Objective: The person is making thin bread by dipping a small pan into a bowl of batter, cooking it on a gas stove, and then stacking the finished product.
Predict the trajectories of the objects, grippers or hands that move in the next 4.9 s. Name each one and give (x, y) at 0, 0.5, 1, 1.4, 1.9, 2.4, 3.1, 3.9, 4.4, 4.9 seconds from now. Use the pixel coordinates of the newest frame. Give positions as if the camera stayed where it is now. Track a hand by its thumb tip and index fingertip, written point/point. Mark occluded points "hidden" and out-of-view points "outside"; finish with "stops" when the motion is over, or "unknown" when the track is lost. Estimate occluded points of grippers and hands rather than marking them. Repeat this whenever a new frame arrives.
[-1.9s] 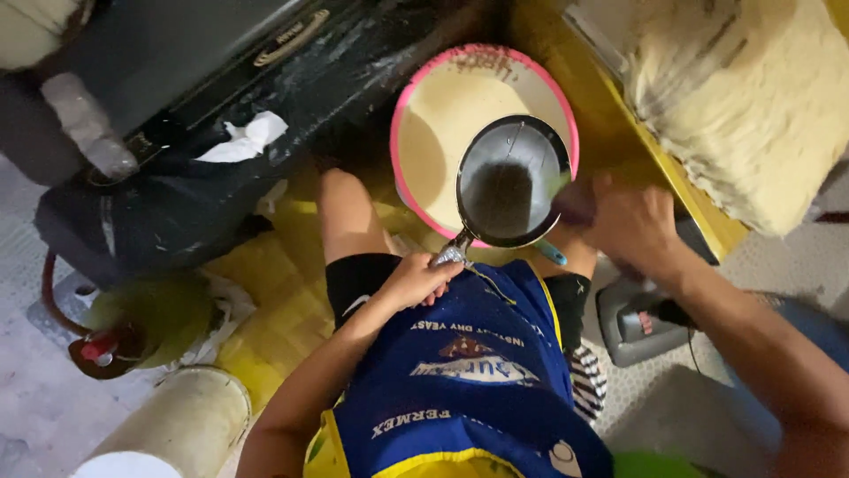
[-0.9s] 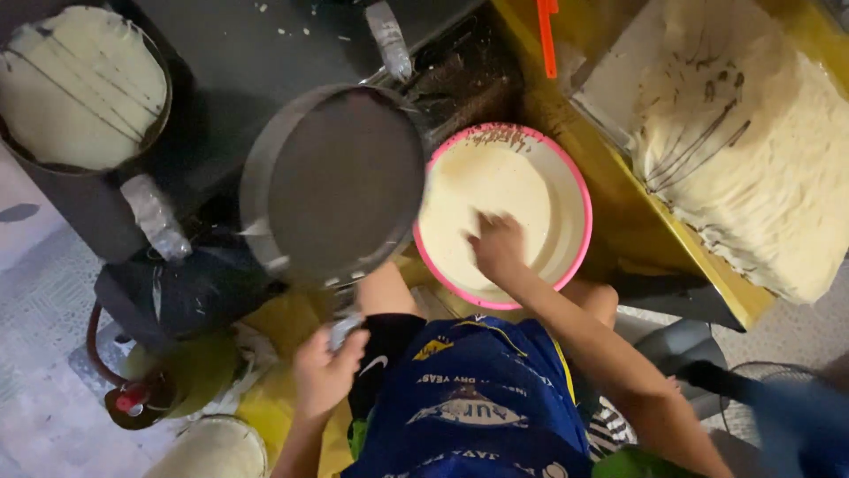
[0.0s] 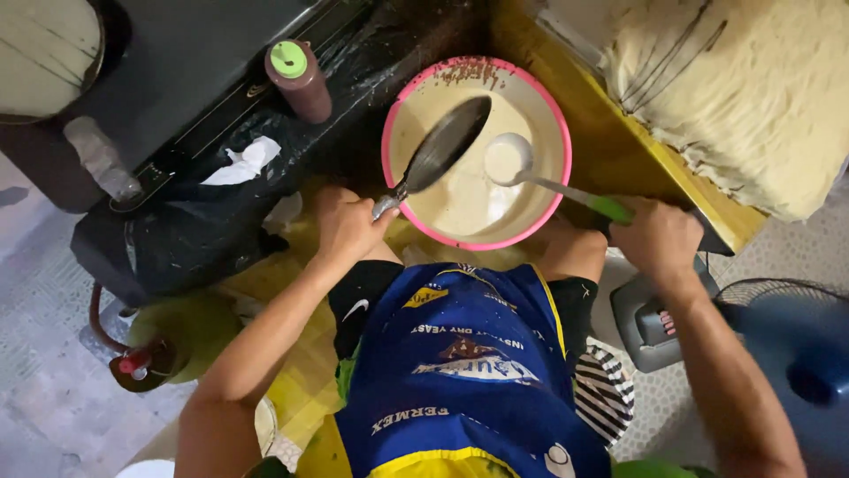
small black frying pan with wrapped handle: (447, 145) (424, 117) (443, 114) (487, 154) (499, 154) (529, 159) (515, 157) (480, 148) (474, 142) (469, 145)
ladle with green handle: (547, 185) (509, 128) (498, 122) (521, 134) (567, 138) (550, 136) (604, 125) (519, 220) (510, 230) (532, 236)
left hand: (396, 211)/(369, 217) (396, 187)/(391, 214) (427, 227)/(431, 248) (443, 198)/(435, 227) (442, 225)/(429, 243) (471, 259)/(463, 272) (457, 247)/(447, 263) (400, 211)/(380, 210) (401, 211)/(382, 208) (407, 206)/(397, 217)
right hand: (611, 230)/(622, 208) (590, 204)/(586, 169) (620, 203)/(590, 174) (588, 213)/(589, 178) (599, 218)/(613, 188) (617, 219)/(614, 186) (655, 221)/(658, 192) (546, 249)/(547, 251) (527, 248)/(526, 240) (370, 216)/(369, 210)

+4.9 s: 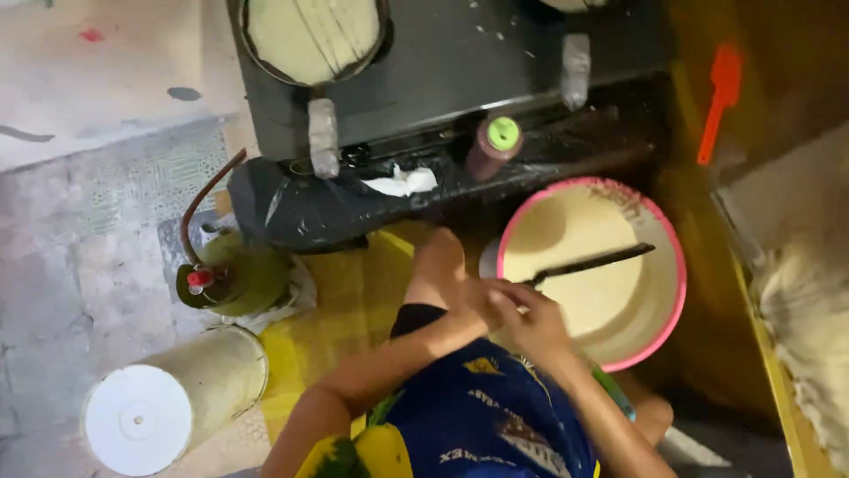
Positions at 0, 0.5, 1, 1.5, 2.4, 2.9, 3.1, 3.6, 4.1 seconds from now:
small black frying pan with wrapped handle: (590, 263) (608, 188) (316, 19) outside stops
small black frying pan with wrapped handle: (313, 27) outside (575, 39) outside outside outside (702, 87) (796, 25) outside
thin crepe with chocolate stripes: (313, 27) outside (574, 35) outside outside stops
left hand: (506, 284)/(492, 288) (454, 192)/(447, 206) (333, 110)/(345, 135) (292, 186)/(309, 221) (471, 284)/(437, 310) (534, 329)/(500, 327) (599, 297)/(580, 272) (764, 160)/(742, 158) (840, 127)/(832, 103)
right hand: (495, 291)/(493, 282) (312, 88)/(304, 95) (604, 223)/(572, 199) (782, 377)/(772, 362) outside outside (705, 222)/(714, 226) (841, 189)/(816, 194) outside

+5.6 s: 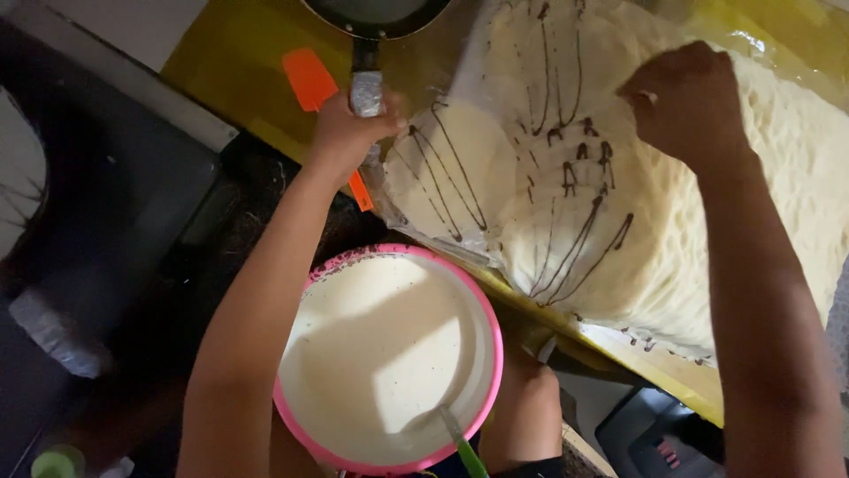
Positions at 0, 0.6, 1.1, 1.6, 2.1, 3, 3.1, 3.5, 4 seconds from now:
small black frying pan with wrapped handle: (377, 7) (403, 12) (454, 4) (289, 113) (101, 237) outside outside (364, 477) outside
chocolate squeeze bottle with green cap: (86, 445) (86, 445) (86, 445) (86, 445) (86, 445) outside outside outside outside
thin crepe with chocolate stripes: (448, 170) (447, 174) (467, 190) (557, 94) (570, 103) (570, 103) (570, 103) (570, 103) hidden
left hand: (402, 121)/(394, 101) (419, 129)/(403, 116) (433, 165)/(422, 133) (545, 33)/outside (262, 417)/(258, 445) outside outside outside outside
right hand: (629, 85)/(615, 84) (465, 108)/(470, 106) (519, 147)/(517, 138) (632, 41)/outside (453, 324)/(458, 283) outside/(344, 477) outside/(382, 476) outside outside/(279, 429)

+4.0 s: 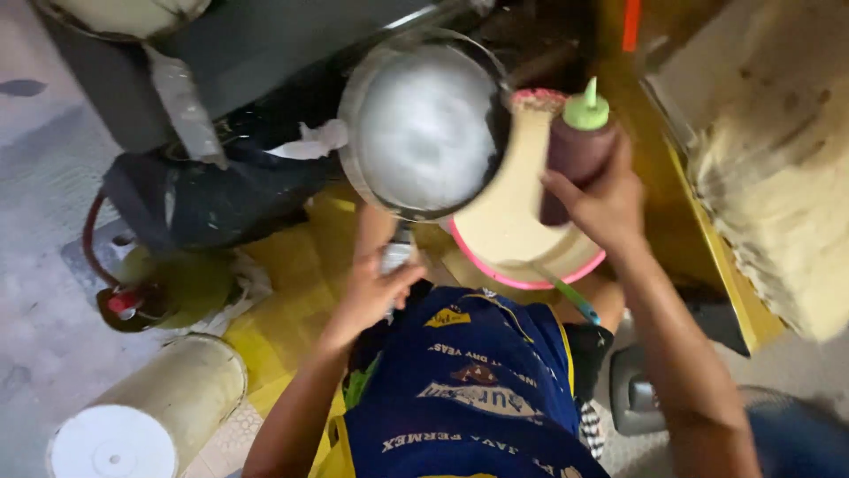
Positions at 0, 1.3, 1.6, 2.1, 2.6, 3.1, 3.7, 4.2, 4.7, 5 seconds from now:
small black frying pan with wrapped handle: (424, 126) (531, 188) (529, 180) (509, 142) (530, 152) (541, 205) (578, 211) (602, 210) (551, 185) (540, 191)
ladle with green handle: (562, 289) (629, 254) (593, 243) (614, 180) (600, 216) (580, 207) (628, 197) (614, 193) (631, 207) (553, 265)
chocolate squeeze bottle with green cap: (578, 157) (381, 83) stops
left hand: (419, 271)/(410, 271) (466, 249)/(436, 242) (480, 234)/(458, 238) (469, 209)/(456, 227) (498, 266)/(487, 273) (510, 246)/(484, 252) (518, 301)/(505, 304) (529, 310)/(515, 308) (497, 266)/(468, 256) (454, 243)/(441, 216)
right hand: (541, 178)/(602, 118) (673, 303)/(680, 295) (653, 313)/(662, 294) (675, 271)/(676, 239) (705, 312)/(678, 281) (626, 282)/(633, 259) (686, 304)/(699, 268) (687, 306)/(697, 273) (657, 296)/(682, 275) (585, 309)/(594, 293)

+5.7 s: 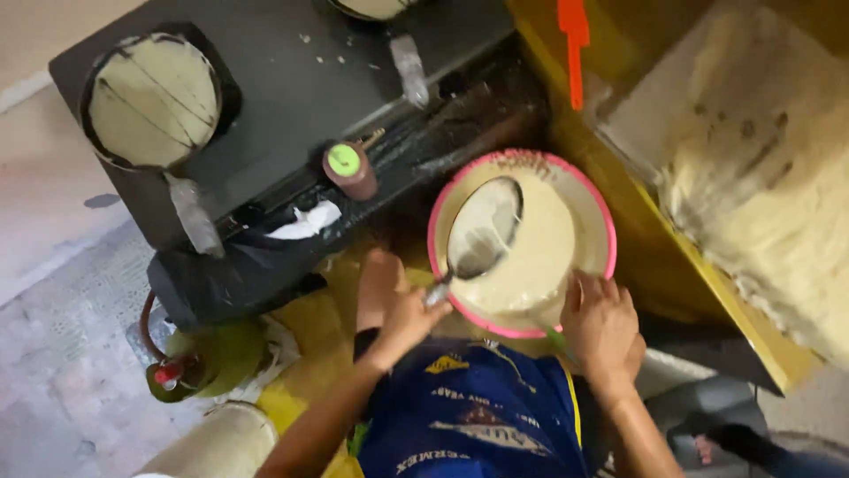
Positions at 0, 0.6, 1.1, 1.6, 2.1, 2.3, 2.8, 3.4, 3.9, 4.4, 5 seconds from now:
small black frying pan with wrapped handle: (484, 228) (453, 66) outside outside outside outside outside hidden hidden hidden hidden
small black frying pan with wrapped handle: (375, 5) outside (641, 98) (810, 64) (788, 14) (581, 53) (228, 220) (437, 248) (515, 285) (431, 228) (297, 210)
chocolate squeeze bottle with green cap: (350, 170) (350, 170) (350, 170) (350, 170) (350, 170) (350, 170) (350, 170) (538, 285) (564, 340) (551, 259) (439, 203)
thin crepe with chocolate stripes: (375, 5) outside (636, 101) (696, 103) (741, 105) stops
left hand: (454, 306)/(430, 309) (440, 151)/(438, 167) (406, 41)/(415, 64) (468, 219)/(433, 213) (498, 284)/(477, 270) (525, 275)/(510, 229) (302, 358)/(293, 353) (412, 343)/(399, 353) (472, 357)/(458, 362) (405, 331)/(396, 344) (338, 356)/(336, 356)
right hand: (563, 288)/(571, 273) (437, 9)/(420, 18) (663, 219)/(658, 247) (787, 207)/(837, 160) (770, 171)/(804, 138) (603, 203)/(568, 218) (345, 210)/(393, 147) (497, 291)/(529, 222) (540, 351)/(574, 323) (514, 258)/(562, 234) (410, 232)/(438, 185)

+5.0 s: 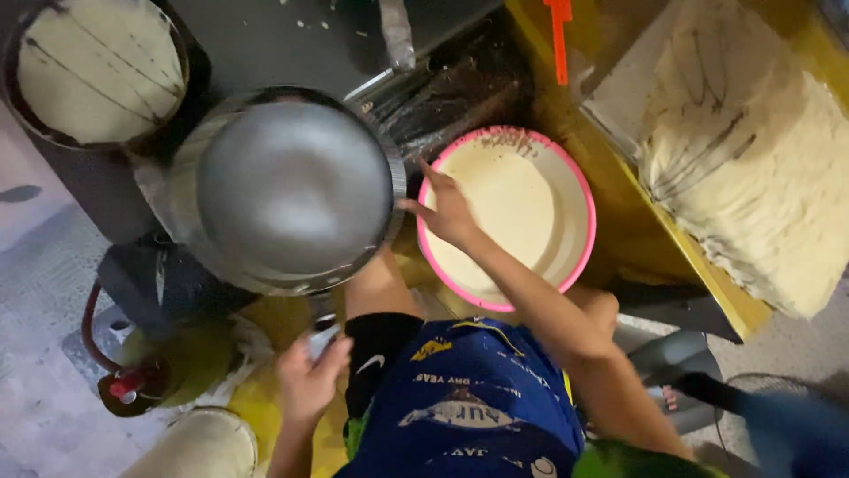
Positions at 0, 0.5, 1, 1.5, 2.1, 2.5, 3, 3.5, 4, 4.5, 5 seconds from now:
small black frying pan with wrapped handle: (287, 190) (478, 238) (487, 207) (472, 189) (486, 179) (520, 229) (543, 213) (572, 219) (517, 202) (531, 213) (512, 205)
ladle with green handle: (547, 292) (543, 279) (577, 273) (561, 223) (565, 232) (569, 226) (615, 219) (626, 206) (627, 217) (586, 224) (580, 265)
chocolate squeeze bottle with green cap: (442, 178) (352, 139) stops
left hand: (342, 344)/(339, 345) (433, 306)/(408, 317) (436, 272)/(408, 274) (438, 252)/(426, 270) (464, 289)/(459, 299) (478, 265)/(461, 286) (480, 286)/(463, 293) (514, 321)/(501, 331) (466, 286)/(446, 290) (477, 290)/(452, 299) (461, 294)/(431, 280)
right hand: (405, 210)/(430, 160) (577, 300)/(577, 300) (635, 316)/(642, 298) (616, 294)/(618, 265) (651, 314)/(639, 281) (615, 296)/(623, 272) (638, 302)/(654, 275) (687, 294)/(683, 264) (660, 299)/(674, 271) (609, 297)/(626, 275) (605, 316)/(614, 297)

